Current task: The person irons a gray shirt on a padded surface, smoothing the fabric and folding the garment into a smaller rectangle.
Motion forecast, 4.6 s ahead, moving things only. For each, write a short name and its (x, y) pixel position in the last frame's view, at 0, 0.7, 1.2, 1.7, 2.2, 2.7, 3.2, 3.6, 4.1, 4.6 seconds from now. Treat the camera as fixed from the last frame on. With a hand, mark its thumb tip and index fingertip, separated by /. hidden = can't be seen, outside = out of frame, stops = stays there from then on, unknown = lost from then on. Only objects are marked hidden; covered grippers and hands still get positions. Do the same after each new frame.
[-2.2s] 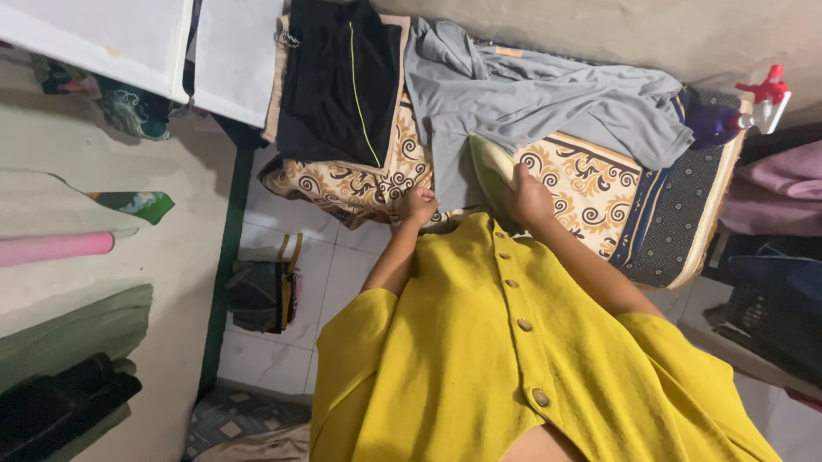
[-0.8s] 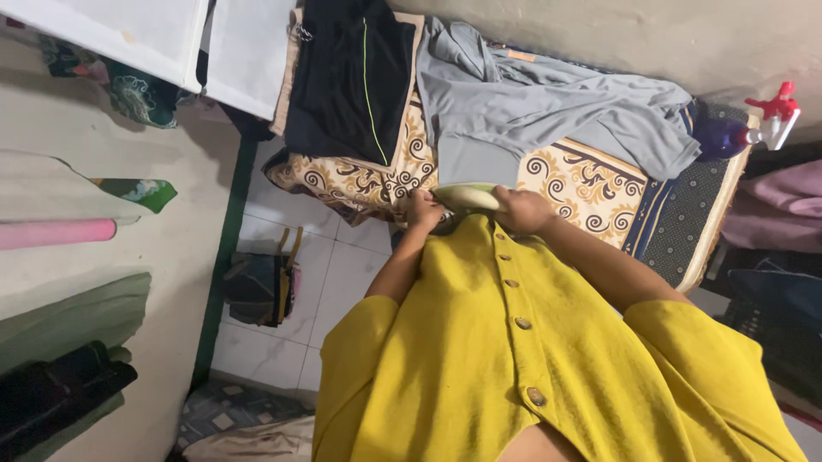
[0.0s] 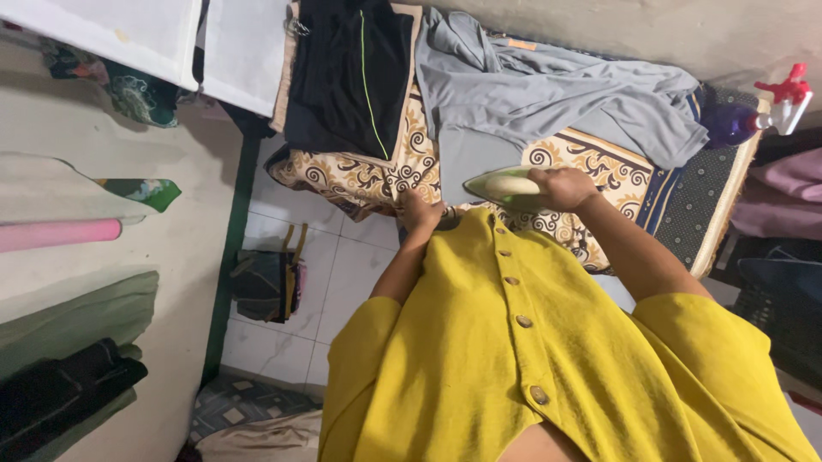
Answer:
green and cream iron: (509, 189) (503, 183) (520, 171) (517, 177) (504, 183) (493, 173) (483, 156) (468, 160) (484, 159) (513, 161)
left hand: (446, 203)/(419, 192) (446, 204)/(394, 172) stops
right hand: (522, 204)/(531, 183) (515, 198)/(523, 176) (530, 182)/(546, 167) (527, 185)/(542, 175) (523, 193)/(531, 179) (509, 183)/(518, 170) (496, 168)/(509, 158) (489, 169)/(494, 157) (504, 169)/(510, 160) (528, 175)/(536, 168)

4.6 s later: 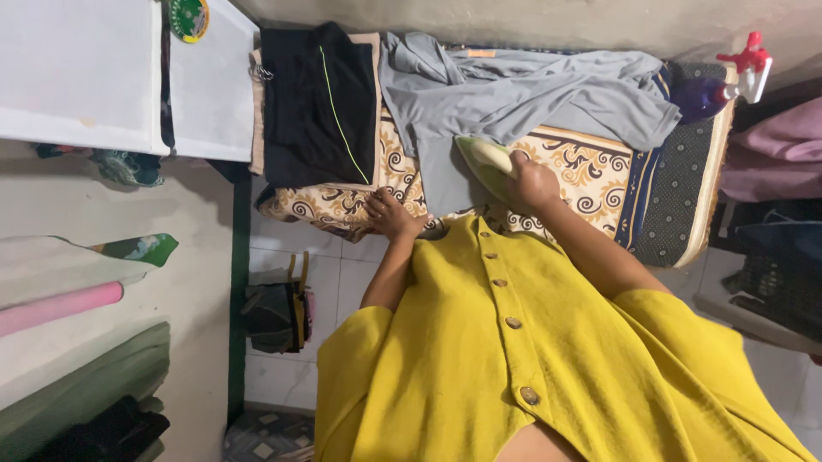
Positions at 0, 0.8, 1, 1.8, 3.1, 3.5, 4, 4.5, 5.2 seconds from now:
green and cream iron: (491, 167) (468, 188) (472, 169) (604, 219) (675, 230) stops
gray shirt: (514, 100) (514, 100) (514, 100) (514, 100) (514, 134) (509, 132) (506, 130) (544, 71) (515, 119)
left hand: (430, 216)/(380, 188) (429, 217)/(380, 188) (430, 217)/(380, 189) (449, 209)/(429, 194) (376, 222)/(392, 213) (391, 248)/(392, 239) (387, 247)/(379, 252) (356, 13)/(367, 11) (372, 169)/(359, 164)
right hand: (507, 179)/(514, 171) (491, 190)/(495, 179) (487, 178)/(497, 168) (613, 235)/(631, 220) (647, 196)/(619, 201) (616, 182)/(609, 191) (623, 176)/(618, 177) (792, 40)/(789, 38) (638, 187)/(657, 183)

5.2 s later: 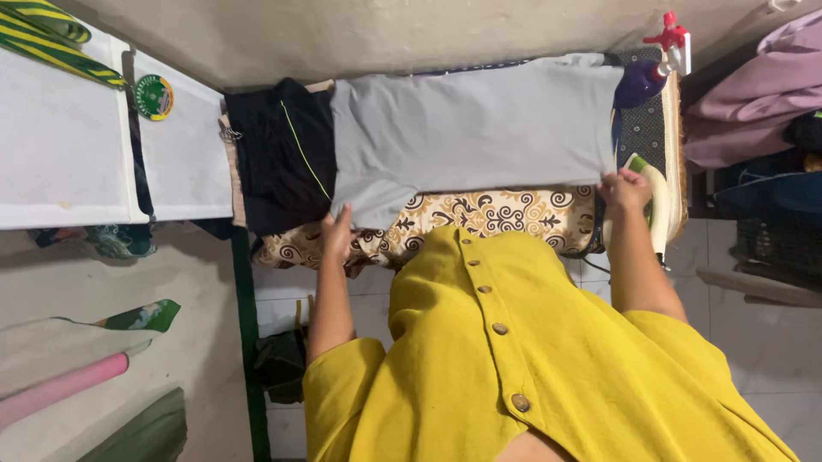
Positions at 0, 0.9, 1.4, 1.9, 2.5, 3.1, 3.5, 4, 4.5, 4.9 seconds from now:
green and cream iron: (650, 205) (650, 205) (650, 205) (626, 210) (615, 188) (553, 166) (589, 176) (582, 156) (546, 142) (503, 146)
gray shirt: (473, 132) (478, 153) (475, 148) (475, 152) (464, 149) (459, 150) (474, 143) stops
left hand: (348, 203)/(337, 201) (370, 261)/(362, 260) (355, 186)/(347, 178) (347, 167)/(339, 170) (332, 172)/(330, 175) (334, 172)/(328, 172) (415, 189)/(398, 166) (410, 224)/(376, 194) (408, 233)/(383, 205) (392, 213)/(366, 188)
right hand: (604, 173)/(621, 166) (604, 202)/(609, 196) (653, 204)/(692, 190) (633, 204)/(669, 194) (621, 191)/(645, 189) (560, 170)/(577, 166) (596, 180)/(617, 179) (588, 157)/(607, 157) (550, 135)/(571, 137) (508, 145)/(528, 144)

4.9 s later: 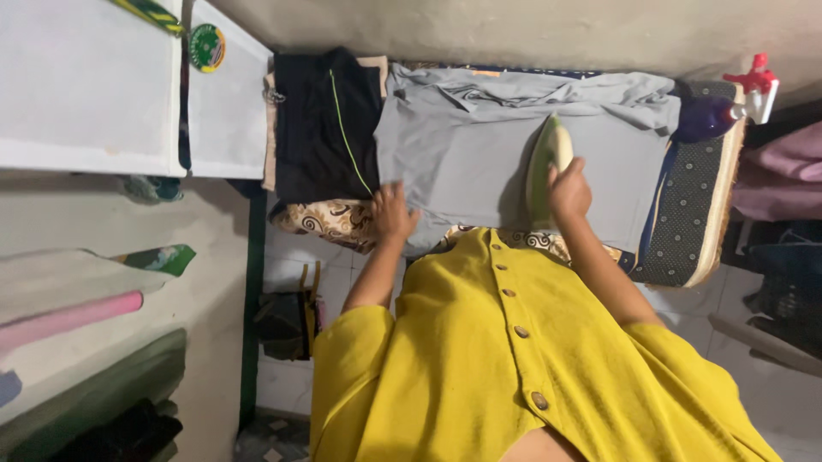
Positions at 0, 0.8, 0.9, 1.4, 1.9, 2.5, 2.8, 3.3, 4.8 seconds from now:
green and cream iron: (548, 168) (497, 168) (479, 177) (447, 183) (424, 186) (481, 199) (548, 203) (531, 172) (633, 208)
left hand: (418, 210)/(398, 180) (376, 121)/(369, 129) (374, 121)/(367, 122) (389, 177)/(371, 171) (370, 176)/(368, 185) (370, 177)/(367, 183) (379, 182)/(369, 175) (449, 217)/(446, 209) (456, 209)/(448, 183)
right hand: (551, 166)/(572, 169) (501, 175)/(517, 167) (489, 188)/(501, 177) (462, 190)/(468, 173) (439, 193)/(436, 178) (503, 202)/(499, 189) (565, 214)/(568, 196) (555, 168)/(555, 164) (642, 215)/(666, 207)

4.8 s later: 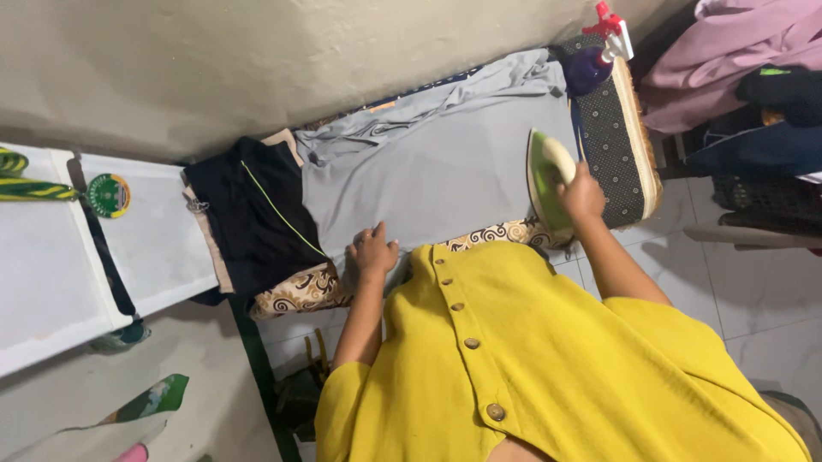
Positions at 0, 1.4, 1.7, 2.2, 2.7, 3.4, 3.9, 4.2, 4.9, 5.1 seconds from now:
green and cream iron: (551, 181) (434, 181) (412, 221) (377, 238) (488, 197) (625, 187) (609, 201) stops
gray shirt: (434, 160) (434, 160) (434, 160) (438, 172) (435, 172) (439, 171) (433, 169) (440, 178) (443, 171) (447, 168)
left hand: (396, 243)/(381, 223) (386, 238)/(369, 213) (362, 251)/(349, 237) (354, 272)/(332, 273) (334, 271)/(332, 275) (328, 270)/(332, 272) (300, 267)/(304, 258) (299, 295)/(311, 293) (295, 204)/(306, 197) (330, 192)/(315, 187)
right hand: (562, 184)/(579, 169) (457, 174)/(474, 162) (444, 217)/(456, 203) (422, 222)/(424, 204) (515, 189)/(531, 177) (600, 179)/(616, 165) (560, 197)/(567, 192) (612, 195)/(608, 184) (585, 156)/(588, 156) (551, 160)/(569, 153)

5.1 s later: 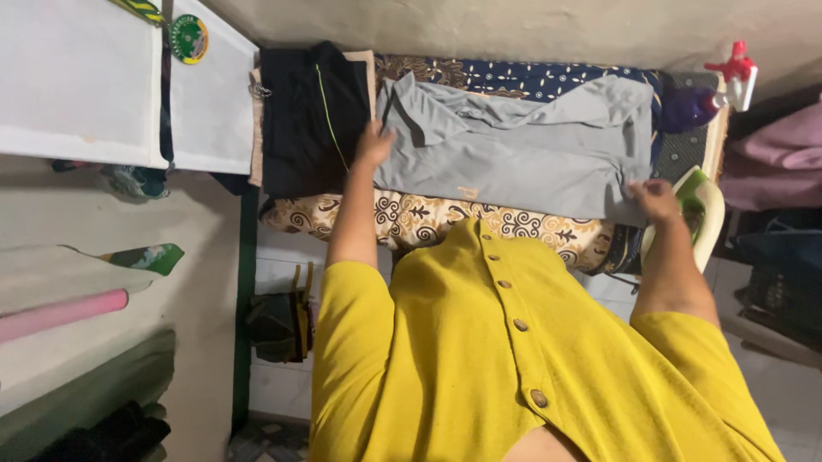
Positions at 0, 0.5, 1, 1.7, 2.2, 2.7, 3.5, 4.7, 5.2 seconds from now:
gray shirt: (514, 148) (512, 148) (518, 141) (553, 129) (543, 126) (568, 3) (519, 143) (525, 140) (527, 141)
left hand: (396, 127)/(382, 117) (379, 167)/(373, 169) (369, 145)/(370, 149) (265, 51)/(268, 54) (323, 6)/(322, 10) outside (364, 202)/(360, 200) (435, 214)/(432, 180) (441, 215)/(438, 176)
right hand: (626, 175)/(644, 176) (646, 166)/(655, 163) (633, 172)/(658, 156) outside outside outside (648, 232)/(639, 223) (643, 180)/(655, 181) (654, 174)/(670, 174)

